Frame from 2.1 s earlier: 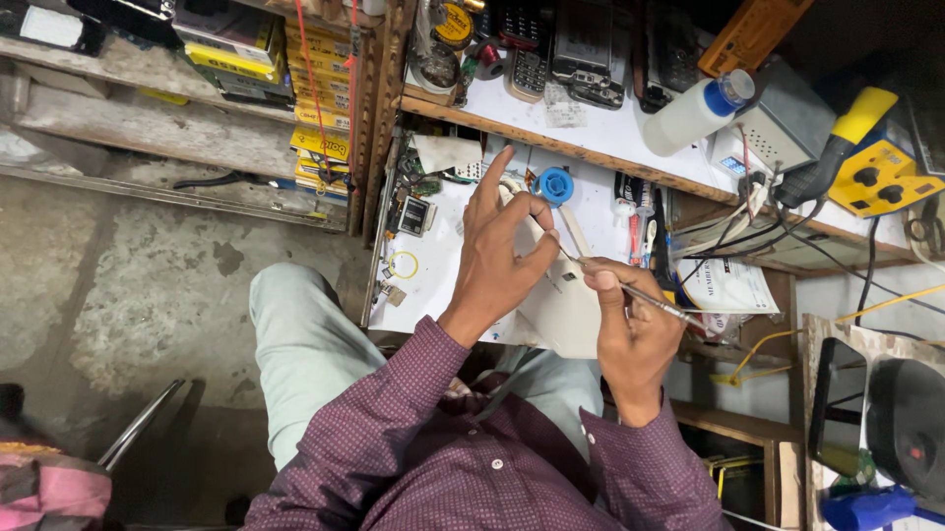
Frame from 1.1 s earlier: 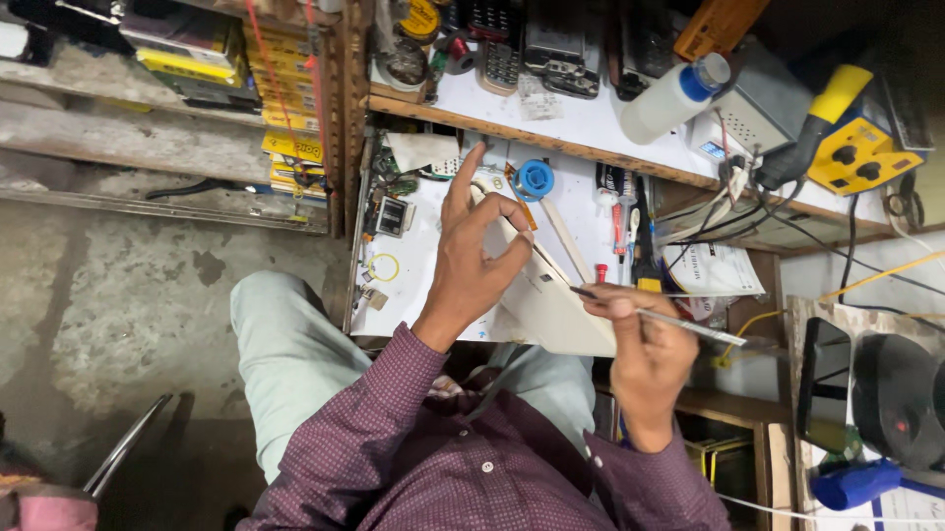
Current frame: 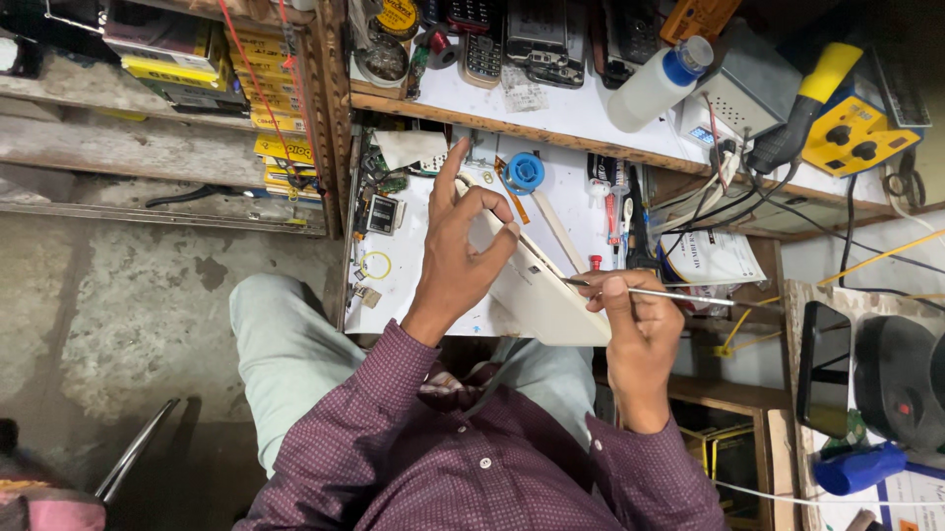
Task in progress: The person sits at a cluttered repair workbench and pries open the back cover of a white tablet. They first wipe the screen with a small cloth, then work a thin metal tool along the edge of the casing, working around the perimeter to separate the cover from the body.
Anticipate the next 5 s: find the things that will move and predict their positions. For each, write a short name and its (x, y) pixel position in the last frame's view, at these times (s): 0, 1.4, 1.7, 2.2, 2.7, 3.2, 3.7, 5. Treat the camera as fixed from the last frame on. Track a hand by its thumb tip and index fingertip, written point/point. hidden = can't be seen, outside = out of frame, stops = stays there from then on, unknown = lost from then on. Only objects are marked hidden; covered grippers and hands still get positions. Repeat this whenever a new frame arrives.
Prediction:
white tablet: (529, 283) (511, 278) (509, 281) (505, 278) (508, 279) (509, 274) (509, 276) (518, 276)
thin metal pry tool: (661, 294) (642, 321) (643, 321) (642, 319) (646, 292) (654, 286) (663, 338) (686, 391)
left hand: (507, 233)/(504, 222) (521, 302)/(528, 261) (505, 293)/(517, 260) (525, 312)/(535, 277) stops
right hand: (611, 280)/(596, 283) (582, 294)/(570, 289) (582, 292)/(568, 289) (579, 292)/(566, 287) (592, 283)/(576, 287) (603, 279)/(588, 283) (602, 312)/(591, 308) (622, 348)/(616, 339)

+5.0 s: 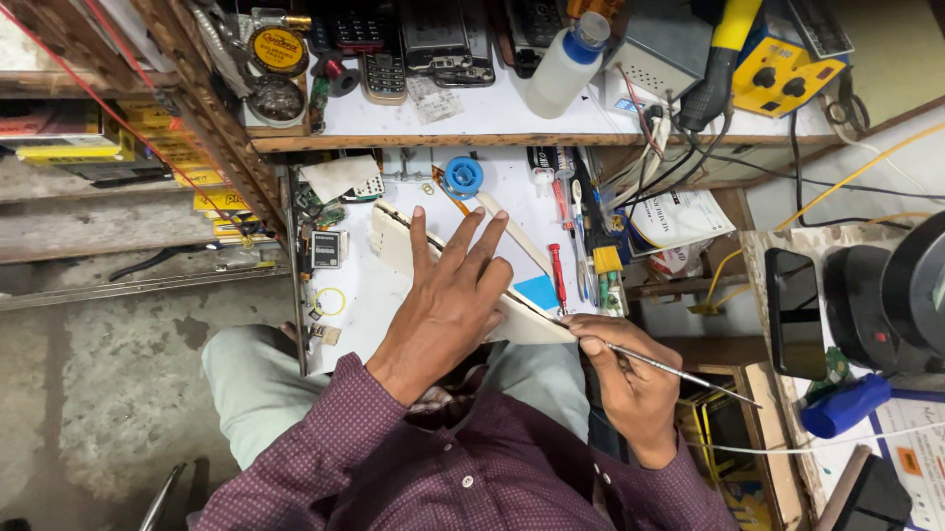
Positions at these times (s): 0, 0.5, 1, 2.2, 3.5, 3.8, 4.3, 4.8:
white tablet: (472, 282) (470, 285) (466, 282) (458, 285) (414, 270) (425, 267) (421, 264) (410, 263)
thin metal pry tool: (657, 364) (636, 295) (680, 367) (624, 338) (569, 316) (558, 317) (545, 338) (540, 266)
left hand: (494, 312)/(494, 280) (493, 320)/(491, 283) (492, 317)/(490, 277) (492, 326)/(487, 295) (501, 302)/(484, 293) (488, 282)/(478, 284) (494, 286)/(478, 284) (489, 292)/(479, 295)
right hand: (588, 333)/(581, 325) (587, 307)/(575, 313) (622, 344)/(605, 340) (601, 341)/(585, 346) (544, 308)/(517, 303) (537, 306)/(509, 301) (518, 315)/(499, 302) (520, 268)/(499, 279)

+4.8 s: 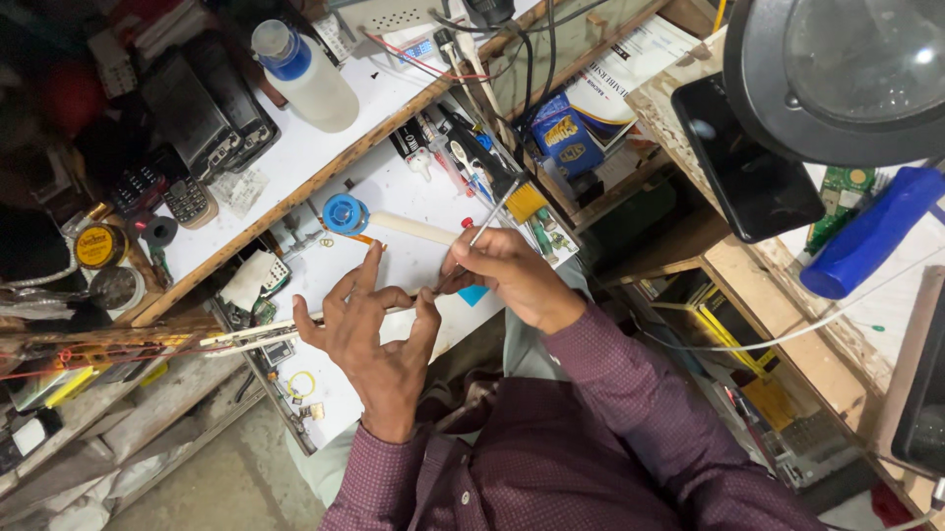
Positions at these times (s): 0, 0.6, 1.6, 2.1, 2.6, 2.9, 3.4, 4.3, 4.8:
white tablet: (325, 322) (323, 323) (332, 314) (327, 320) (323, 316) (328, 320) (335, 320) (374, 295) (384, 318)
thin metal pry tool: (481, 230) (453, 210) (498, 260) (492, 269) (516, 285) (504, 305) (503, 258) (494, 225) (513, 251)
left hand: (426, 296)/(412, 308) (429, 292)/(421, 298) (426, 287)/(416, 291) (429, 290)/(418, 294) (428, 282)/(418, 282) (430, 292)/(420, 282) (433, 301)/(422, 284) (402, 331)/(272, 357) (365, 337)/(338, 335)
right hand: (460, 247)/(451, 266) (437, 240)/(431, 256) (477, 265)/(460, 276) (474, 271)/(460, 280) (476, 278)/(456, 281) (480, 297)/(464, 293) (486, 277)/(472, 270) (469, 248)/(458, 238) (484, 266)/(473, 255)

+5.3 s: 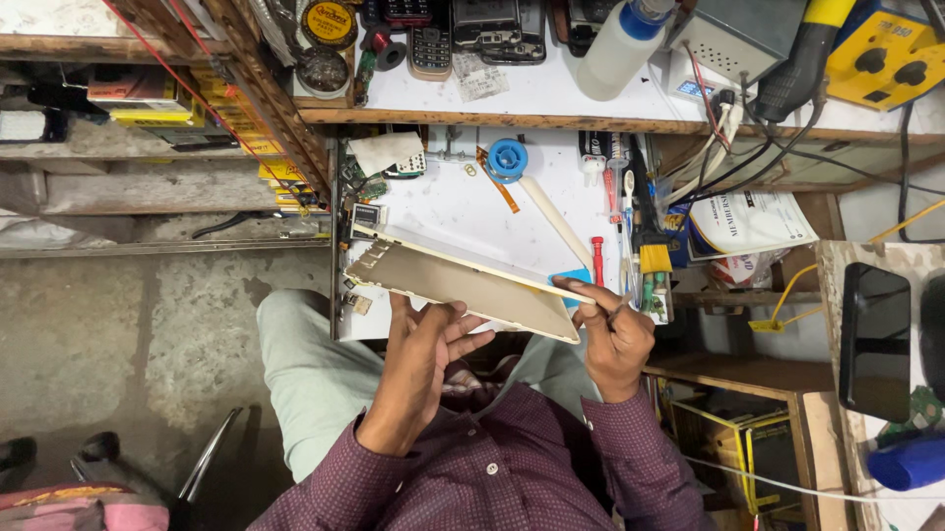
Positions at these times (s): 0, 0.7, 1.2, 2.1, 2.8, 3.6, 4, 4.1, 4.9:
white tablet: (470, 286) (468, 277) (469, 268) (470, 264) (476, 245) (516, 260) (499, 289) (494, 285) (508, 291)
thin metal pry tool: (620, 299) (623, 285) (630, 263) (632, 253) (625, 258) (637, 150) (617, 186) (627, 210) (630, 215)
left hand: (448, 303)/(423, 268) (449, 301)/(424, 265) (449, 296)/(425, 262) (449, 296)/(424, 262) (463, 265)/(350, 193) (489, 216)/(495, 187) (454, 233)/(449, 199) (425, 233)/(413, 196) (465, 299)/(447, 230)
right hand: (585, 297)/(576, 282) (591, 279)/(582, 266) (595, 263)/(586, 252) (595, 258)/(587, 246) (588, 265)/(582, 253) (607, 189)/(592, 181) (587, 221)/(573, 219) (596, 234)/(583, 231) (600, 238)/(586, 231)

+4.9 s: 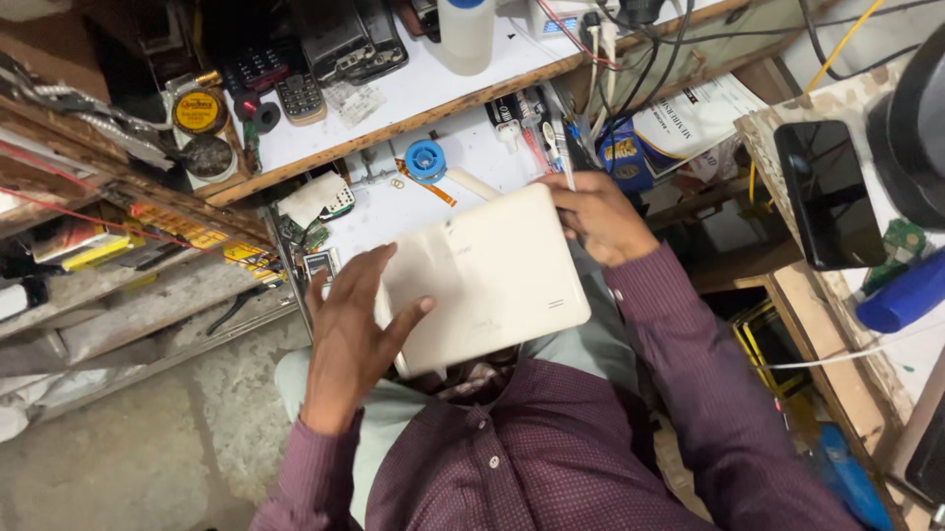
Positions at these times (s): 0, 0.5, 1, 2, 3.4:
white tablet: (481, 279) (494, 312) (484, 333) (477, 358) (470, 362)
thin metal pry tool: (565, 162) (458, 155) (429, 191) (371, 240) (517, 229)
left hand: (430, 305)/(389, 249) (437, 297)/(449, 281) (449, 291)/(411, 243) (484, 288)/(458, 265) (456, 263)/(443, 268)
right hand: (546, 195)/(532, 194) (460, 197)/(451, 203) (430, 248)/(414, 244) (392, 267)/(384, 271) (532, 251)/(510, 246)

